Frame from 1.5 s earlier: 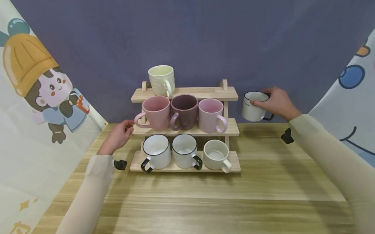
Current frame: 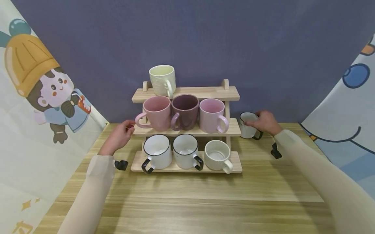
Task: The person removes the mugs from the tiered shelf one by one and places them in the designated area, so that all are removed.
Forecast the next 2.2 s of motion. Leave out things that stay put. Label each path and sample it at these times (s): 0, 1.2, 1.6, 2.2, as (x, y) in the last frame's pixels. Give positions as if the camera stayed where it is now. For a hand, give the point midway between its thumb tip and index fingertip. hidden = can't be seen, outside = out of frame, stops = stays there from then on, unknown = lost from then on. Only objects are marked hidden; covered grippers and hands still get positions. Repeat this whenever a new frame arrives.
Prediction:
right hand: (253, 119) (259, 91) (237, 76) (206, 70)

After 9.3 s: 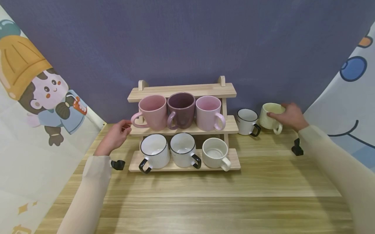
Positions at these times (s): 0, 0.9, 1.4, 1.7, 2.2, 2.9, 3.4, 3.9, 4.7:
pale yellow mug: (271, 116) (271, 122) stops
right hand: (279, 109) (278, 116) (275, 117) (278, 107) (263, 96) (227, 101) (210, 104) (207, 103) (215, 104)

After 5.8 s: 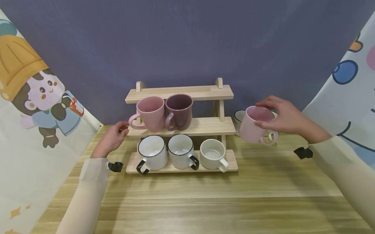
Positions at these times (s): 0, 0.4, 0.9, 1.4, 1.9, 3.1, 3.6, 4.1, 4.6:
light lilac-pink mug: (256, 125) (252, 132) (247, 137) (246, 139) (247, 139) (246, 135) (245, 139) stops
right hand: (259, 115) (254, 124) (248, 130) (247, 134) (247, 134) (248, 132) (248, 128) (237, 117) (216, 107)

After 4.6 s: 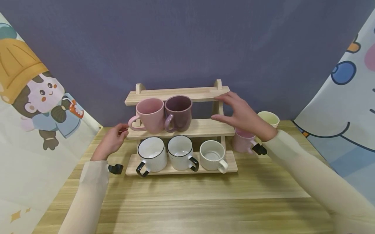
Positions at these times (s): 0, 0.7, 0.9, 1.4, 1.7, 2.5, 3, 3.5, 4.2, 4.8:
dark purple mug: (179, 113) (179, 113) (178, 113) (179, 113) (180, 113) (185, 115) (197, 117) (217, 115) (257, 122) (277, 131)
right hand: (216, 109) (185, 101) (178, 101) (175, 103) (175, 103) (180, 106) (195, 107) (216, 106) (258, 113) (280, 122)

